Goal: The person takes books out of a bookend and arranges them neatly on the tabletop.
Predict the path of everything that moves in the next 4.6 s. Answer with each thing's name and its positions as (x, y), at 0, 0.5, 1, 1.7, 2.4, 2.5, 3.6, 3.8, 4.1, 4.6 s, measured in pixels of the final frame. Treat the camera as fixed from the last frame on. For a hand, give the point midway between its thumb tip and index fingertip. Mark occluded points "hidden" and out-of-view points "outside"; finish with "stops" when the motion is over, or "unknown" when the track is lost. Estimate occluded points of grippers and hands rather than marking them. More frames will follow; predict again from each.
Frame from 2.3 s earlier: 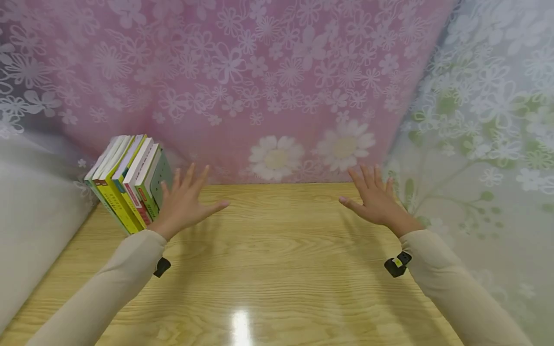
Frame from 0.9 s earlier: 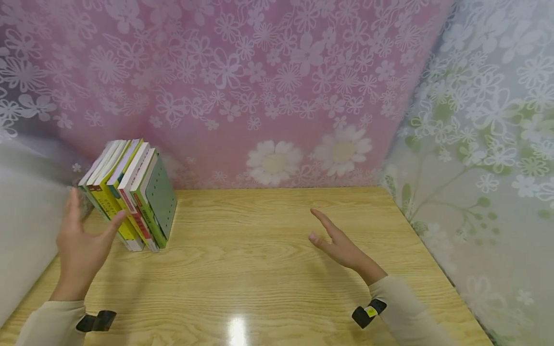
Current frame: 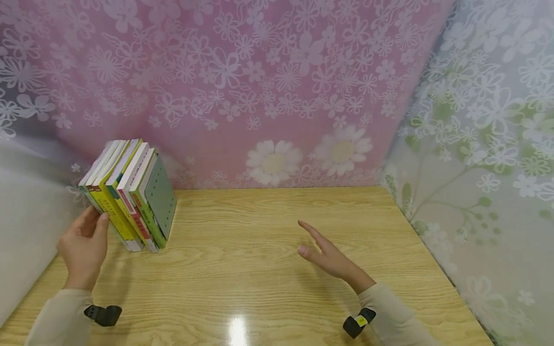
green picture book with cat cover: (97, 185) (98, 187) (97, 188) (98, 208) (96, 214) (95, 214) (89, 242) (86, 248) (84, 261) (98, 269)
left hand: (107, 208) (107, 209) (107, 210) (104, 224) (111, 220) (111, 221) (86, 258) (78, 265) (74, 273) (88, 285)
right hand: (305, 233) (300, 238) (277, 239) (238, 236) (218, 232) (215, 232) (188, 232) (182, 233) (175, 233) (163, 234)

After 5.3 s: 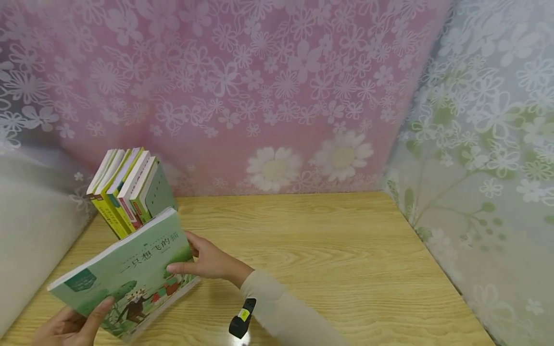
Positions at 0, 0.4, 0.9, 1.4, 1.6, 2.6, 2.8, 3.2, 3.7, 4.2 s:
green picture book with cat cover: (132, 275) (149, 267) (163, 260) (176, 258) (183, 257) (237, 243) (250, 239) (264, 237) (273, 238) (276, 241)
left hand: (111, 285) (130, 275) (142, 263) (159, 251) (164, 249) (170, 242) (159, 241) (138, 238) (118, 232) (110, 228)
right hand: (173, 251) (186, 252) (200, 251) (210, 250) (216, 247) (263, 235) (273, 232) (285, 229) (293, 228) (294, 232)

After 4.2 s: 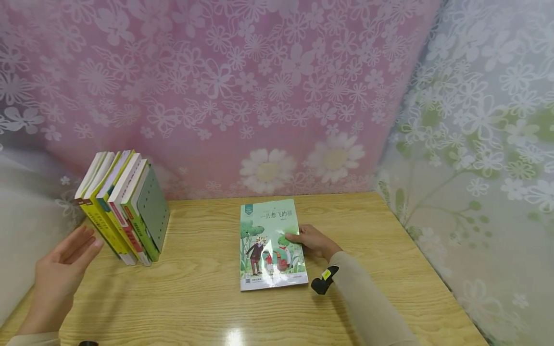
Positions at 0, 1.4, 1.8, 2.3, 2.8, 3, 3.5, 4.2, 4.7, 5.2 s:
yellow book with red and blue illustration: (94, 207) (94, 207) (94, 207) (97, 205) (93, 209) (93, 212) (92, 221) (89, 228) (88, 233) (85, 243)
left hand: (100, 233) (106, 220) (104, 217) (106, 219) (100, 219) (100, 224) (105, 224) (99, 237) (100, 241) (91, 253)
right hand: (289, 233) (299, 234) (299, 235) (298, 237) (299, 239) (301, 239) (302, 236) (296, 222) (277, 216) (263, 214)

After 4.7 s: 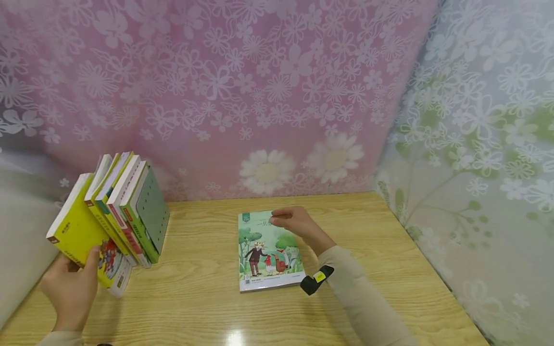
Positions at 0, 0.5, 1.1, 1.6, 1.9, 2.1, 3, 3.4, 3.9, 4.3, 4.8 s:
yellow book with red and blue illustration: (87, 235) (83, 246) (79, 272) (100, 276) (118, 271) (127, 268) (170, 253) (186, 240) (198, 235) (203, 231) (206, 228)
left hand: (100, 243) (91, 255) (77, 279) (92, 286) (111, 281) (119, 278) (157, 264) (173, 250) (188, 242) (193, 235) (193, 223)
right hand: (276, 217) (262, 215) (249, 215) (241, 215) (234, 215) (232, 215) (226, 217) (225, 222) (234, 229) (240, 229) (243, 222)

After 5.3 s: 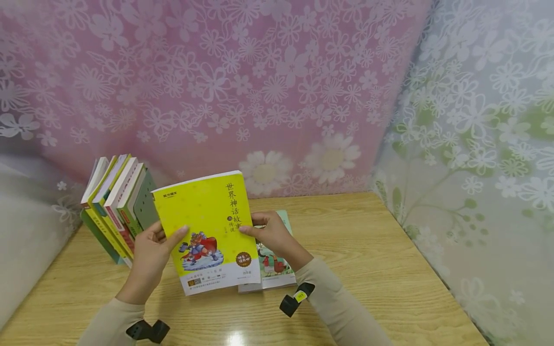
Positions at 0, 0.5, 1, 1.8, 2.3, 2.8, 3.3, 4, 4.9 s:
yellow book with red and blue illustration: (210, 234) (220, 234) (239, 235) (257, 238) (265, 243) (268, 245) stops
yellow book with brown figures illustration: (100, 210) (100, 210) (100, 210) (100, 210) (100, 210) (100, 210) (98, 210) (98, 212) (101, 224)
left hand: (191, 221) (175, 221) (136, 225) (99, 228) (98, 223) (104, 217) (106, 217) (109, 219) (114, 234)
right hand: (243, 223) (253, 222) (267, 224) (283, 229) (289, 230) (292, 234) (290, 236) (291, 237) (296, 239)

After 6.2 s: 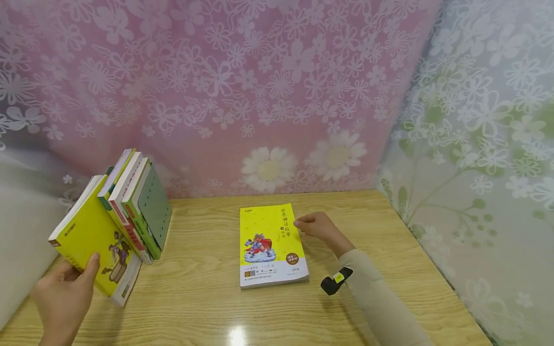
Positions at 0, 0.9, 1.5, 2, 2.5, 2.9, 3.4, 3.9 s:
yellow book with brown figures illustration: (95, 239) (96, 261) (95, 274) (110, 280) (136, 278) (159, 274) (179, 263) (189, 253)
left hand: (100, 254) (94, 276) (90, 290) (104, 292) (125, 288) (144, 286) (165, 271) (174, 263)
right hand: (301, 221) (277, 209) (259, 211) (255, 212) (248, 213) (239, 216) (227, 218) (222, 229)

